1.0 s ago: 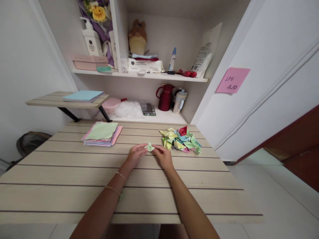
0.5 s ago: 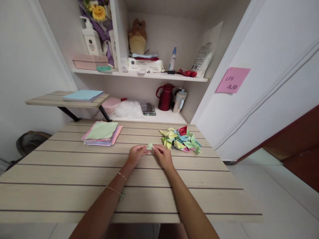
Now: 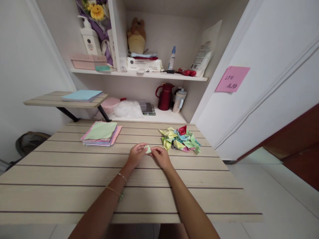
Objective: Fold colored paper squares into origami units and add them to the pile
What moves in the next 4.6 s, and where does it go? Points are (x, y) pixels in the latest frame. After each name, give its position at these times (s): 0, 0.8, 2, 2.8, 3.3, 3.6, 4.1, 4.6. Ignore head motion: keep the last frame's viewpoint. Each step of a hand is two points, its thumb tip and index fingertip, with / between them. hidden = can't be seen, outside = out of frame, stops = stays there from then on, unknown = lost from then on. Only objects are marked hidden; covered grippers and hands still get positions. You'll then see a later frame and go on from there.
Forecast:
right hand: (152, 150)/(150, 152) (152, 151)/(151, 145) (153, 151)/(151, 144) (152, 152)/(151, 148) (153, 151)/(152, 148) (155, 149)/(155, 147) (153, 151)/(152, 148) (151, 152)/(152, 146)

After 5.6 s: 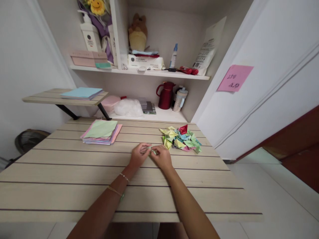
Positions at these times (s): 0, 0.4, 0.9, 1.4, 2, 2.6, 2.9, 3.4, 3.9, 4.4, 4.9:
light green origami unit: (152, 150) (153, 147) (149, 148) (147, 146) (149, 144) (153, 150) (152, 150) (151, 152) (148, 146) (160, 140) (179, 135)
left hand: (151, 151)/(149, 147) (151, 150)/(150, 145) (150, 149)/(149, 146) (148, 145)/(147, 143) (149, 146)/(148, 145) (150, 150)/(152, 144) (151, 151)/(153, 146) (150, 153)/(151, 148) (148, 148)/(146, 147) (143, 144)/(142, 141) (114, 139)/(108, 132)
right hand: (152, 151)/(151, 151) (153, 150)/(152, 148) (153, 149)/(152, 148) (153, 148)/(152, 148) (155, 147)/(155, 145) (155, 148)/(154, 150) (154, 149)/(153, 150) (152, 151)/(151, 151) (153, 148)/(155, 142) (165, 142)/(165, 144) (187, 140)/(181, 145)

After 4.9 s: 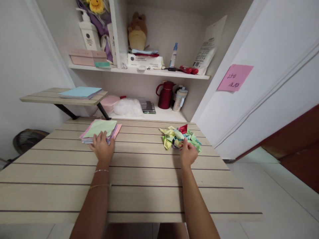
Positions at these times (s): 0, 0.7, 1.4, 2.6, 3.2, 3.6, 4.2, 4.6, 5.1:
light green paper square: (102, 128) (135, 132) (151, 145) (148, 143) (145, 145) (145, 141) (150, 141) (150, 140) (150, 144)
left hand: (114, 138)/(108, 132) (133, 143)/(135, 143) (141, 147)/(141, 137) (144, 144)/(139, 137) (144, 146)/(133, 134) (146, 146)/(137, 133) (145, 144)/(145, 145) (146, 145)/(145, 144) (146, 147)/(144, 143)
right hand: (187, 140)/(181, 144) (151, 153)/(158, 136) (155, 152)/(155, 144) (149, 154)/(148, 145) (149, 159)/(148, 149) (155, 146)/(155, 148) (153, 149)/(154, 149) (150, 155)/(156, 138) (153, 154)/(156, 137)

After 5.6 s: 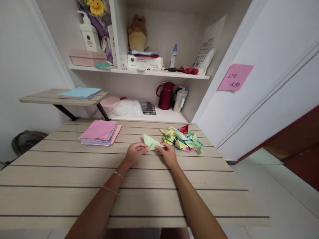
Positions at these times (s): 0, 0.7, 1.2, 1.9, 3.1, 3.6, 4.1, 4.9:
light green paper square: (151, 143) (149, 145) (149, 148) (150, 148) (151, 151) (148, 155) (150, 151) (149, 150)
left hand: (149, 150)/(148, 148) (147, 147)/(145, 138) (149, 147)/(147, 141) (148, 146)/(149, 142) (149, 147)/(149, 145) (148, 149)/(150, 149) (147, 147)/(147, 145) (147, 148)/(148, 143)
right hand: (157, 147)/(158, 149) (155, 148)/(154, 148) (152, 152)/(152, 151) (153, 150)/(152, 151) (154, 151)/(152, 156) (155, 154)/(149, 150) (153, 156)/(151, 147) (151, 158)/(151, 147)

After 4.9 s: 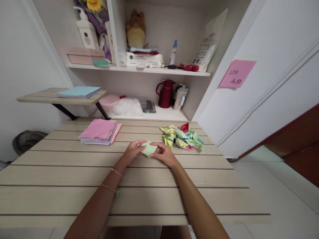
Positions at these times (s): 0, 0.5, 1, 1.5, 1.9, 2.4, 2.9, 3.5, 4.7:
left hand: (147, 147)/(147, 142) (150, 156)/(151, 145) (149, 150)/(150, 144) (145, 144)/(144, 144) (150, 149)/(148, 143) (150, 152)/(148, 142) (149, 146)/(147, 144) (145, 144)/(145, 143) (148, 150)/(146, 147)
right hand: (151, 157)/(150, 146) (154, 148)/(153, 148) (151, 152)/(151, 146) (158, 145)/(157, 146) (153, 151)/(154, 149) (159, 143)/(160, 137) (150, 156)/(151, 150) (157, 146)/(156, 143) (158, 146)/(156, 145)

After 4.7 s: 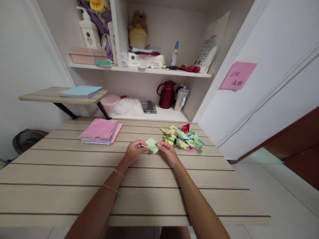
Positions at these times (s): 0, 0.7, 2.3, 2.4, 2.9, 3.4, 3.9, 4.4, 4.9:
right hand: (159, 146)/(157, 146) (153, 152)/(155, 139) (156, 148)/(154, 143) (155, 148)/(154, 144) (150, 154)/(149, 144) (157, 150)/(153, 141) (155, 149)/(152, 144) (157, 145)/(154, 148) (156, 147)/(154, 142)

